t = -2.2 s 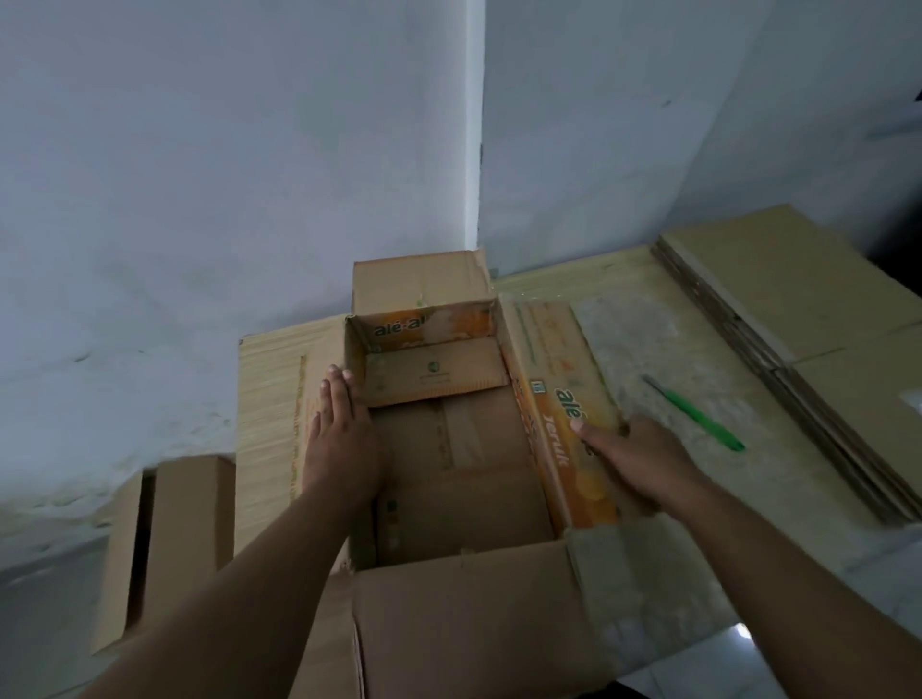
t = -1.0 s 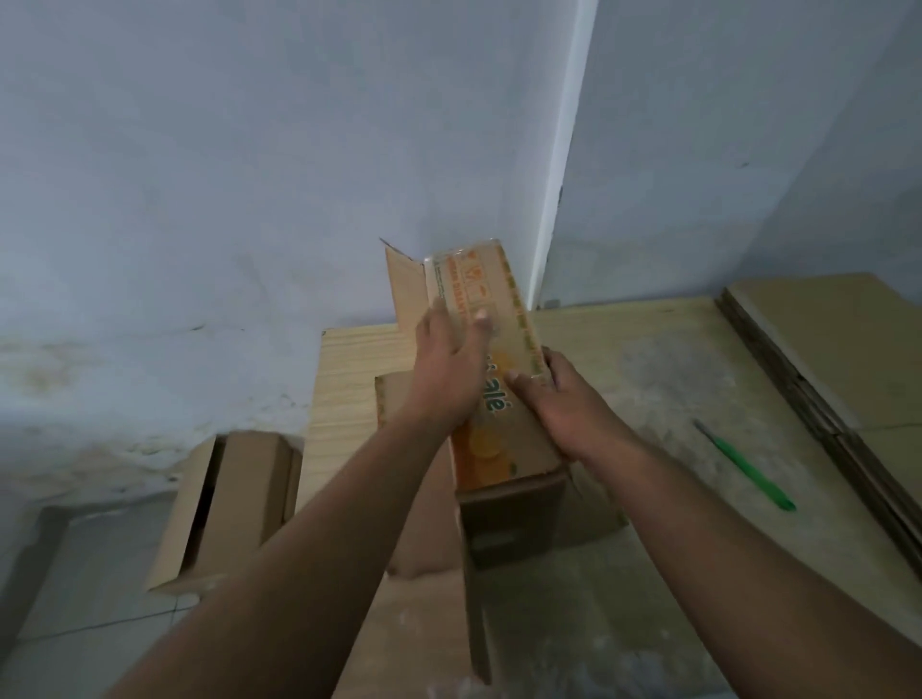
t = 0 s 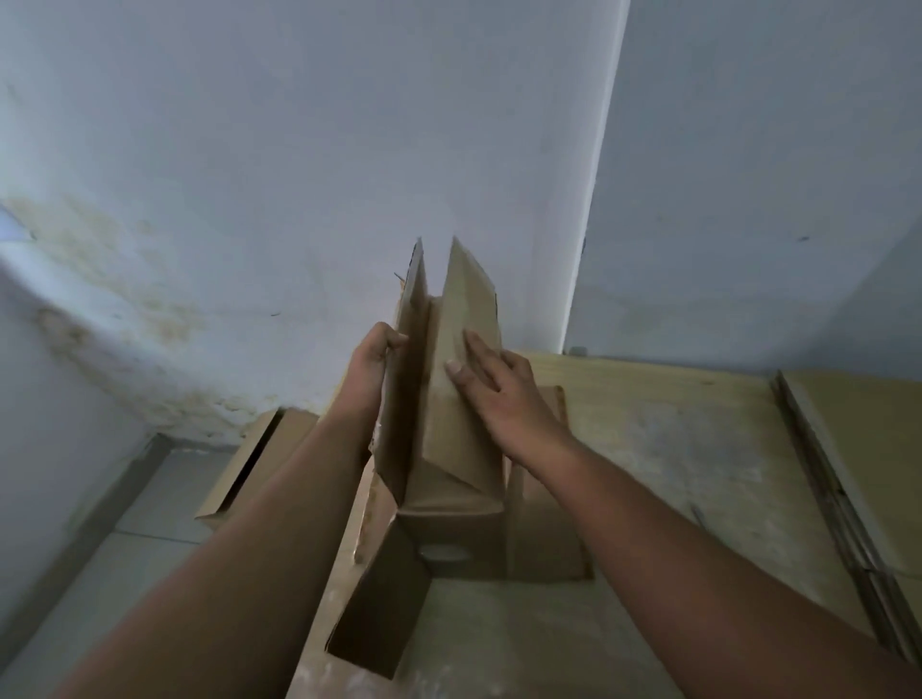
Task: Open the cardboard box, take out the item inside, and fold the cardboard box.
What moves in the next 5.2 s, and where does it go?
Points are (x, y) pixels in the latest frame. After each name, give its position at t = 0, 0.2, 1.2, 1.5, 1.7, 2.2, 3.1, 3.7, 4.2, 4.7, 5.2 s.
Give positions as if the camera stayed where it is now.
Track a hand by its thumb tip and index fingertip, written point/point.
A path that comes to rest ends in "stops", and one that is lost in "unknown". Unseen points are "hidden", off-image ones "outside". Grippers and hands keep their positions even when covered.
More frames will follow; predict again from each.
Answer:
cardboard box with orange printed interior: (454, 440) (452, 439) (473, 438) (469, 435) (479, 432) (511, 513) (519, 519) (519, 518) (517, 518) (513, 514) (518, 520)
left hand: (403, 347)/(422, 358) (406, 329)/(443, 354) (442, 358)/(434, 345) (441, 356)/(438, 345) (451, 356)/(451, 346) (480, 424)/(462, 417) (495, 511)/(457, 459) (487, 511)/(457, 461) (486, 513)/(456, 463) stops
right hand: (453, 356)/(470, 321) (423, 371)/(454, 332) (521, 471)/(501, 401) (528, 475)/(556, 447) (540, 490)/(582, 500) (569, 505)/(583, 528) (598, 557)/(637, 510) (531, 468)/(547, 433) (486, 417)/(489, 391) (436, 394)/(437, 371) (530, 385)/(550, 367)

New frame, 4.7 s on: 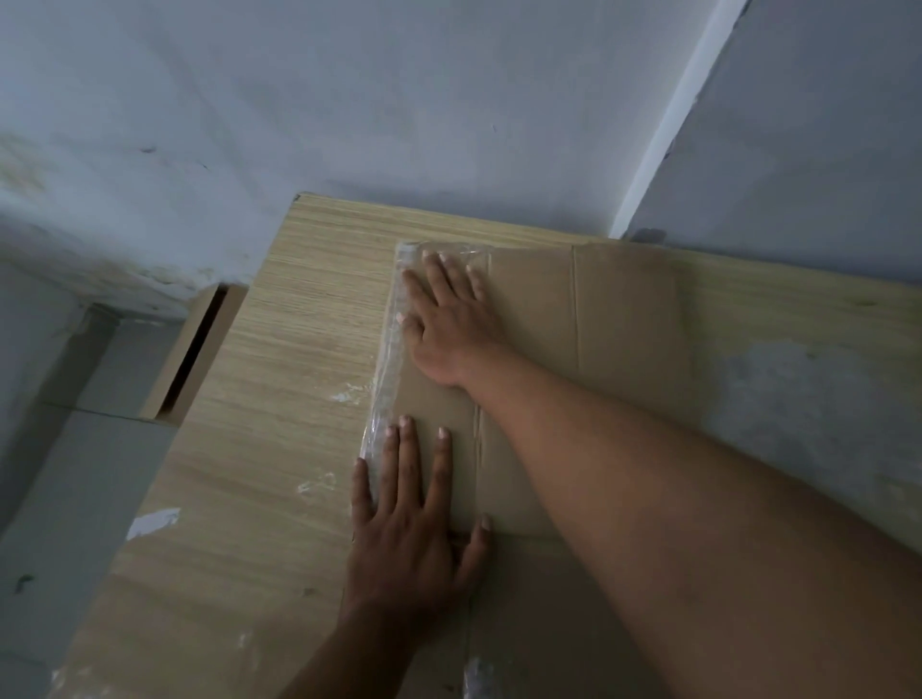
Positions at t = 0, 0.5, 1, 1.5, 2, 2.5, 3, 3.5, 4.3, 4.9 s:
cardboard box with orange printed interior: (521, 530) (523, 534) (511, 509) (533, 484) (499, 513) (768, 520) outside outside outside outside
left hand: (478, 523)/(437, 437) (476, 520)/(434, 435) (474, 510)/(434, 430) (397, 528)/(350, 464) (329, 513)/(311, 496) (729, 562)/(697, 530) outside outside outside (389, 486)/(384, 456)
right hand: (408, 309)/(411, 265) (563, 297)/(597, 263) (514, 616)/(539, 537) (619, 566)/(680, 526) (658, 623)/(694, 583) outside outside outside outside (541, 505)/(558, 457)

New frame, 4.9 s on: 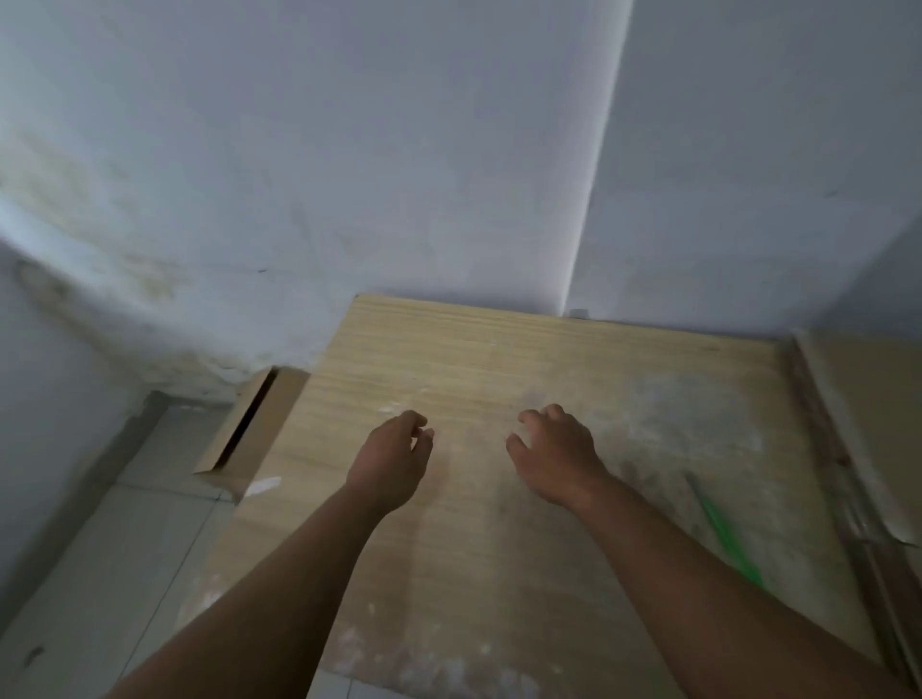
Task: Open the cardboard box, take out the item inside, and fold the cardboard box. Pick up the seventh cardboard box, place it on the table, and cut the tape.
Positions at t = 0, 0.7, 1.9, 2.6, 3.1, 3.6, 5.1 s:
plain brown taped cardboard box: (251, 421) (251, 421) (251, 421) (236, 417) (125, 369) (133, 362) (537, 398)
left hand: (427, 429)/(422, 423) (115, 485)/(128, 477) (200, 492)/(202, 450) (197, 481)/(200, 440) (48, 452)/(65, 394) (34, 497)/(40, 407) (519, 459)/(456, 385)
right hand: (511, 433)/(523, 420) (207, 469)/(238, 451) (251, 493)/(257, 454) (243, 483)/(242, 442) (128, 463)/(120, 406) (122, 512)/(89, 435) (580, 479)/(614, 447)

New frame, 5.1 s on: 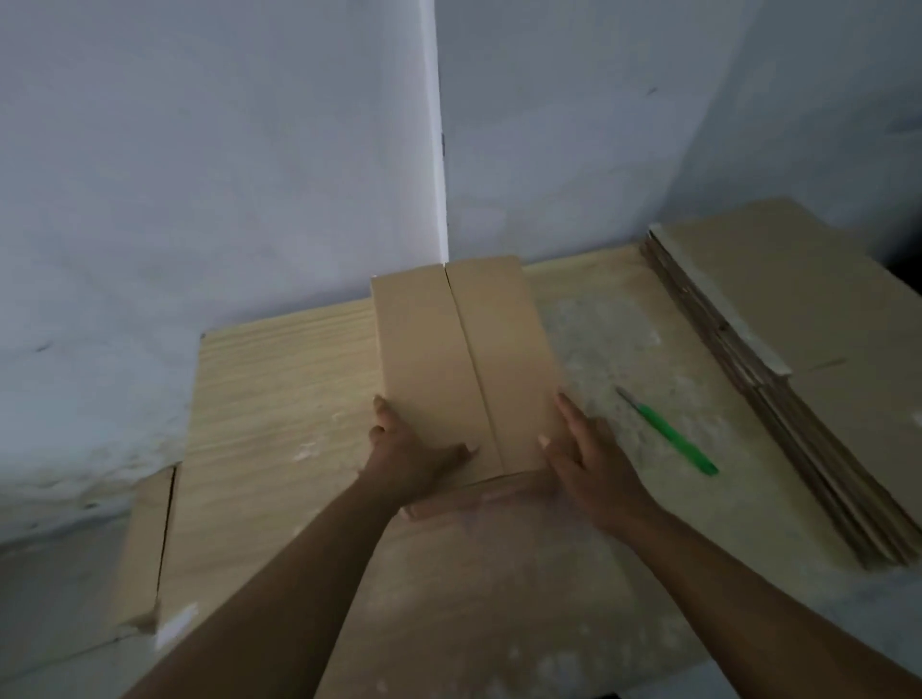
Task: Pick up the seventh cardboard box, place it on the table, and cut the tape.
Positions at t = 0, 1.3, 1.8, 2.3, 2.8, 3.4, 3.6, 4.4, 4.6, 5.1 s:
plain brown taped cardboard box: (465, 375) (408, 355) (353, 388) (365, 405) (364, 412) (438, 414) (445, 416) (446, 426) (445, 430) (451, 433)
green utility knife: (668, 431) (668, 431) (668, 431) (668, 431) (668, 431) (647, 413) (649, 417) (473, 366) (472, 371) (400, 324)
left hand: (475, 445)/(375, 395) (379, 388)/(415, 400) (319, 403)/(268, 395) (336, 474)/(278, 404) (378, 478)/(346, 421) (475, 482)/(429, 418) (481, 483)/(436, 420) (440, 425)/(408, 408) (404, 367)/(387, 340) (379, 318)/(382, 309)
right hand: (542, 440)/(558, 394) (427, 413)/(452, 342) (396, 494)/(389, 421) (413, 524)/(385, 464) (446, 493)/(445, 459) (658, 443)/(666, 438) (671, 432)/(676, 426) (489, 378)/(479, 368) (479, 383)/(469, 354) (412, 325)/(402, 305)

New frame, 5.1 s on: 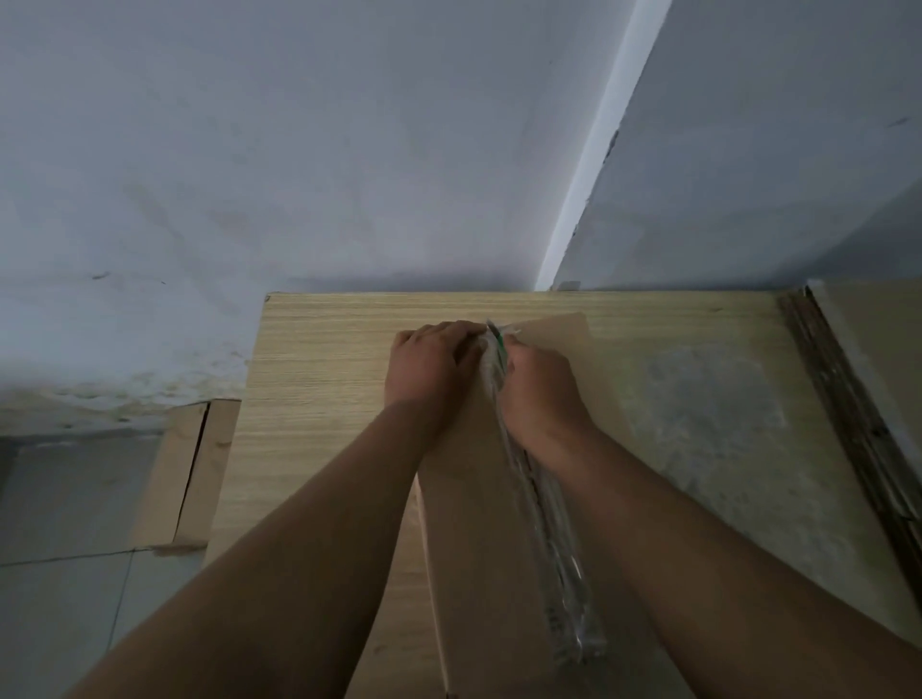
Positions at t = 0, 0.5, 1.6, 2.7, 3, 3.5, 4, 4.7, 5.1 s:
plain brown taped cardboard box: (526, 483) (525, 483) (531, 488) (533, 484) (527, 460) (532, 452) (529, 448) (517, 455) (517, 456)
green utility knife: (498, 350) (492, 344) (523, 433) (567, 565) (575, 567) (600, 620) (599, 591) (600, 592) (611, 606)
left hand: (477, 338)/(479, 325) (472, 329)/(471, 332) (517, 519)/(483, 434) (531, 661)/(499, 471) (531, 620)/(494, 440) (537, 607)/(494, 433) (539, 536)/(538, 456) (509, 585)/(554, 451) (510, 590)/(553, 451)
right hand: (519, 362)/(506, 329) (513, 354)/(510, 319) (551, 431)/(551, 442) (585, 531)/(584, 532) (605, 557)/(598, 567) (643, 654)/(606, 628) (619, 604)/(592, 573) (623, 600)/(592, 548) (639, 602)/(594, 557)

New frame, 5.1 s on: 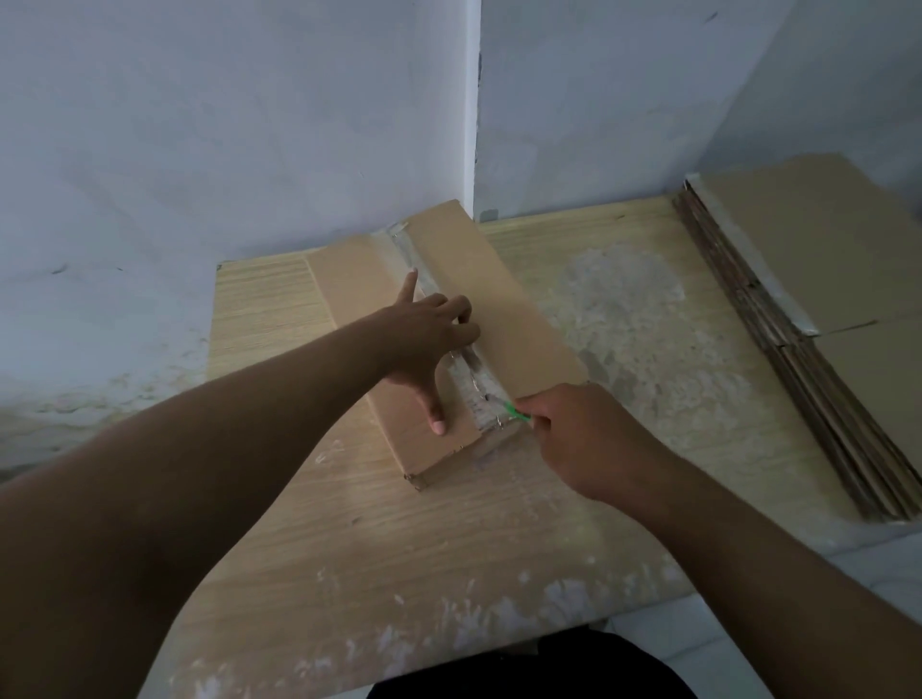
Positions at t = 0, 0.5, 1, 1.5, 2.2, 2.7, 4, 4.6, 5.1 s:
plain brown taped cardboard box: (442, 334) (449, 331) (450, 332) (458, 333) (461, 329) (454, 332) (452, 325) (451, 364) (457, 346)
green utility knife: (517, 412) (529, 435) (559, 436) (538, 439) (562, 427) (565, 432) (610, 377) (582, 326) (609, 333)
left hand: (448, 435)/(477, 333) (446, 432)/(474, 334) (452, 433)/(475, 355) (452, 431)/(473, 357) (493, 415)/(479, 367) (496, 405)/(463, 310) (508, 334)/(448, 316) (428, 395)/(419, 350) (597, 395)/(514, 314)
right hand: (543, 412)/(509, 393) (551, 427)/(519, 412) (584, 440)/(552, 420) (557, 437)/(530, 427) (572, 433)/(558, 414) (573, 443)/(556, 404) (612, 386)/(599, 346) (601, 330)/(605, 343) (609, 331)/(609, 343)

